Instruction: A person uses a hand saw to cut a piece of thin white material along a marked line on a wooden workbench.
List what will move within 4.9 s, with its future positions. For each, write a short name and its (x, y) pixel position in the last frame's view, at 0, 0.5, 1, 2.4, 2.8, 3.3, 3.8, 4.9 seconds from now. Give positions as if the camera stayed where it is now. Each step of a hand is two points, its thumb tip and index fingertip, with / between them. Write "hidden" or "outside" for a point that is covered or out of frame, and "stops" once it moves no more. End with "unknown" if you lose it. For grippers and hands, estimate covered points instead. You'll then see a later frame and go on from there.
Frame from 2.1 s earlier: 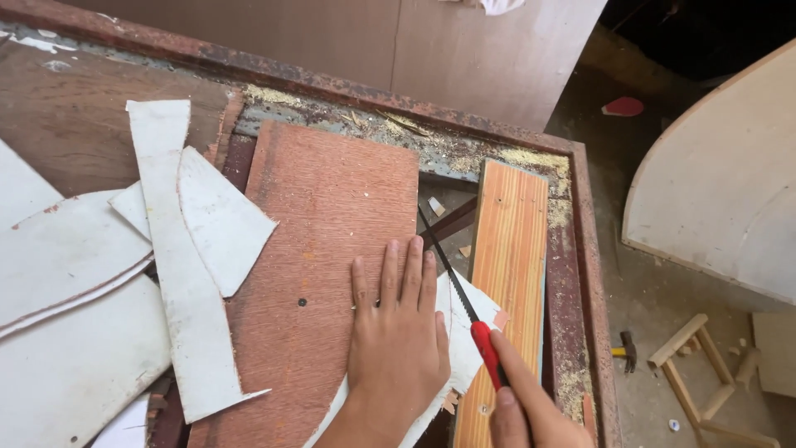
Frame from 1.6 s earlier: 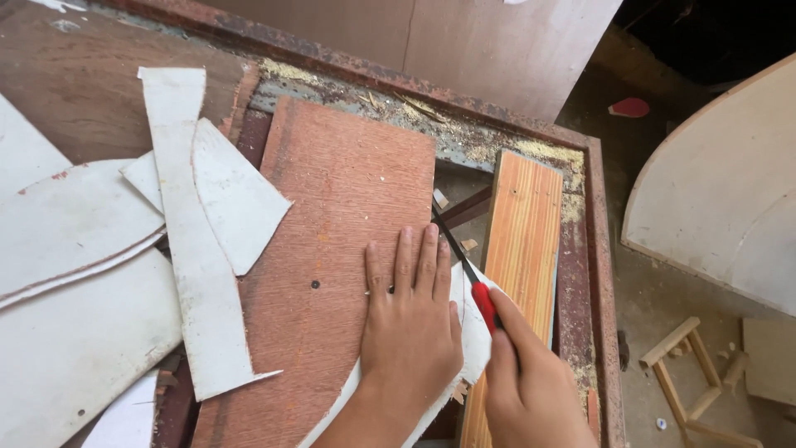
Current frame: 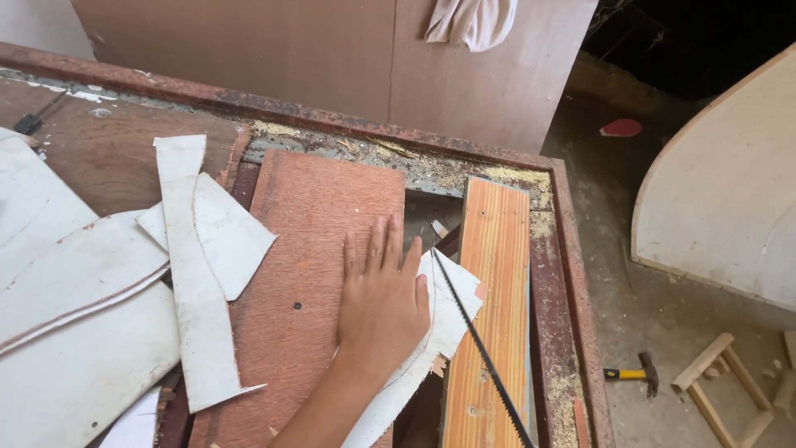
hand saw with red and black handle: hidden hidden hidden (446, 302) (441, 290) (456, 332) (471, 372) (444, 287)
thin white curved board with marked line: (400, 348) (402, 346) (400, 345) (386, 355) (381, 353) (386, 350) (385, 351) (381, 359)
left hand: (424, 278)/(417, 242) (424, 278)/(412, 238) (426, 280)/(412, 235) (426, 274)/(414, 267) (421, 276)/(408, 261) (421, 276)/(409, 269) stops

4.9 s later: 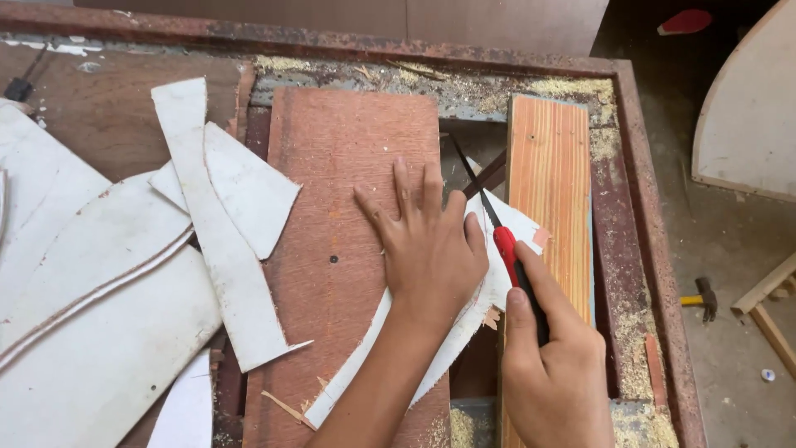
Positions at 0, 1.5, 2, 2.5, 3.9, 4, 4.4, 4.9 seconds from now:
hand saw with red and black handle: (496, 224) hidden hidden (556, 402) (550, 369) (537, 359) (546, 350) (542, 345)
thin white curved board with marked line: (429, 305) (443, 323) (452, 331) (444, 337) stops
left hand: (471, 214)/(456, 209) (459, 240)/(449, 228) (465, 250)/(458, 227) (462, 245)/(451, 239) (462, 241)/(451, 241) stops

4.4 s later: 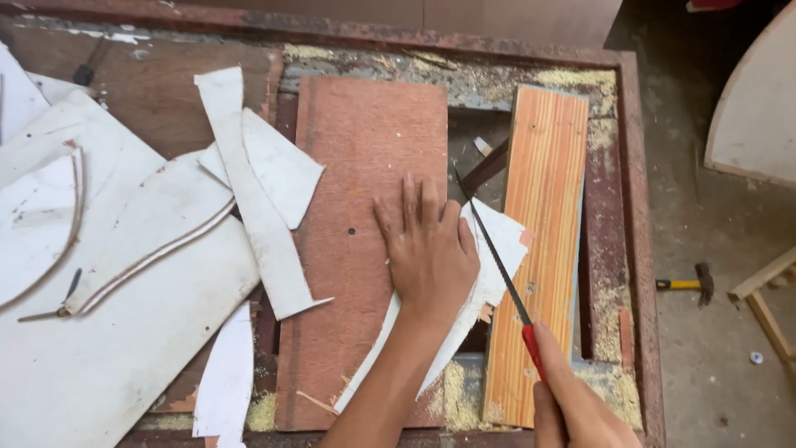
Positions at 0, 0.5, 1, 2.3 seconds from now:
hand saw with red and black handle: (521, 311) (519, 307) (486, 233) (492, 246)
right hand: (534, 386)/(526, 322) (532, 379)/(524, 310) (497, 284)/(489, 241) (504, 310)/(504, 261)

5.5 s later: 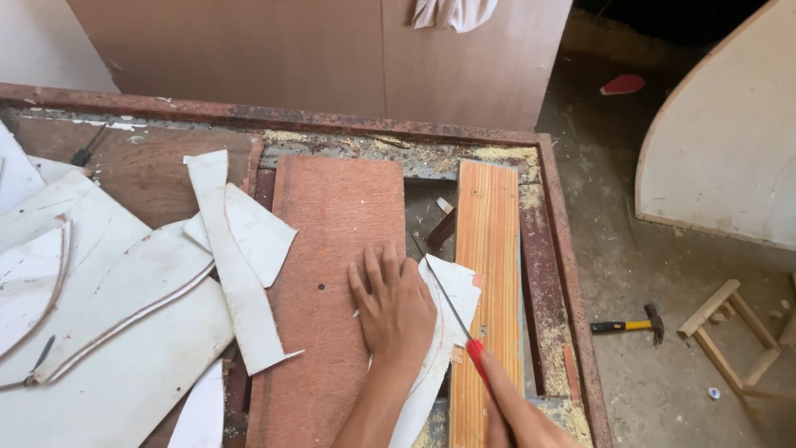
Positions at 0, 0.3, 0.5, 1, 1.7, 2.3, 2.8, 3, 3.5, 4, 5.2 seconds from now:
hand saw with red and black handle: (465, 331) (482, 356) (463, 322) (470, 335) (460, 320) (449, 280) (453, 280) (471, 315) (458, 293) (440, 269) (439, 272)
thin white curved board with marked line: (419, 346) (418, 345) (422, 343) (413, 348) (413, 339) (411, 317) stops
left hand: (418, 282)/(413, 276) (416, 281)/(413, 274) (415, 276)/(412, 273) (415, 282)/(410, 271) (415, 265)/(405, 264) (411, 245)/(403, 248) stops
right hand: (478, 432)/(473, 358) (492, 436)/(481, 374) (481, 386)/(470, 327) (497, 413)/(479, 346) (484, 384)/(475, 331) (465, 346)/(458, 296) (476, 341)/(466, 292) (503, 377)/(490, 324) (478, 349)/(462, 301) (458, 321)/(445, 275) (455, 321)/(448, 279)

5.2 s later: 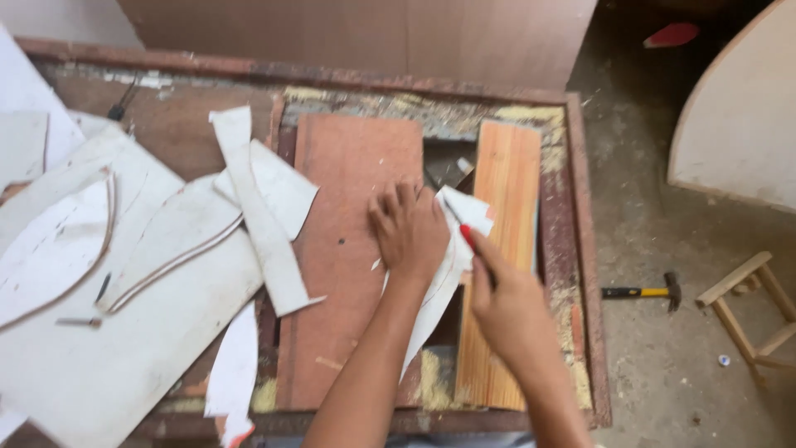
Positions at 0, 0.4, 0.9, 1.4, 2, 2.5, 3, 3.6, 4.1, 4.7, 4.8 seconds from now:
hand saw with red and black handle: (460, 223) (480, 256) (459, 222) (489, 266) (466, 216) (464, 215) (461, 215) (515, 272) (496, 315) (500, 235) (499, 238)
right hand: (473, 269)/(468, 230) (502, 319)/(492, 264) (466, 268)/(462, 232) (520, 340)/(508, 278) (482, 263)/(474, 227) (473, 261)/(467, 222) (474, 260)/(468, 224) (528, 354)/(537, 306) (515, 386)/(521, 348) (503, 295)/(504, 288) (512, 301)/(525, 250)

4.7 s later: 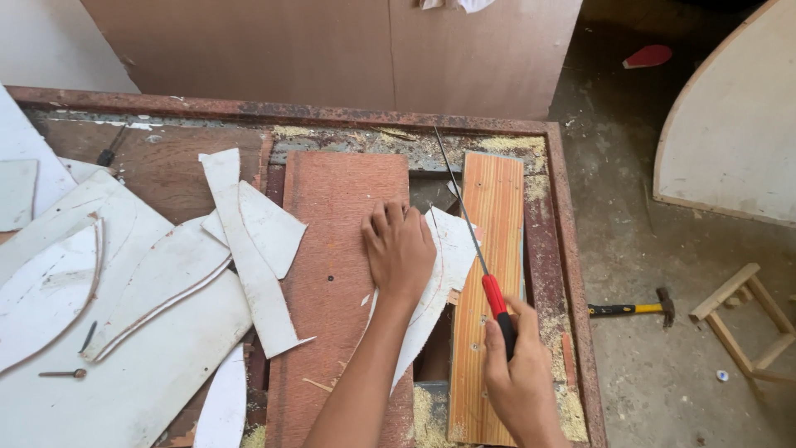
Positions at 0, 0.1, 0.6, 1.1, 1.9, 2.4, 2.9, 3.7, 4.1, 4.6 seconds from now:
hand saw with red and black handle: (484, 265) (483, 268) (487, 316) (486, 294) (473, 284) (465, 269) (457, 262) (453, 257) (447, 241) (452, 248)
right hand: (489, 325)/(491, 317) (498, 331)/(509, 279) (514, 376)/(508, 327) (508, 356)/(503, 305) (487, 339)/(484, 291) (477, 321)/(472, 280) (466, 306)/(463, 271) (458, 297)/(457, 263) (455, 280)/(453, 246) (461, 294)/(462, 253)

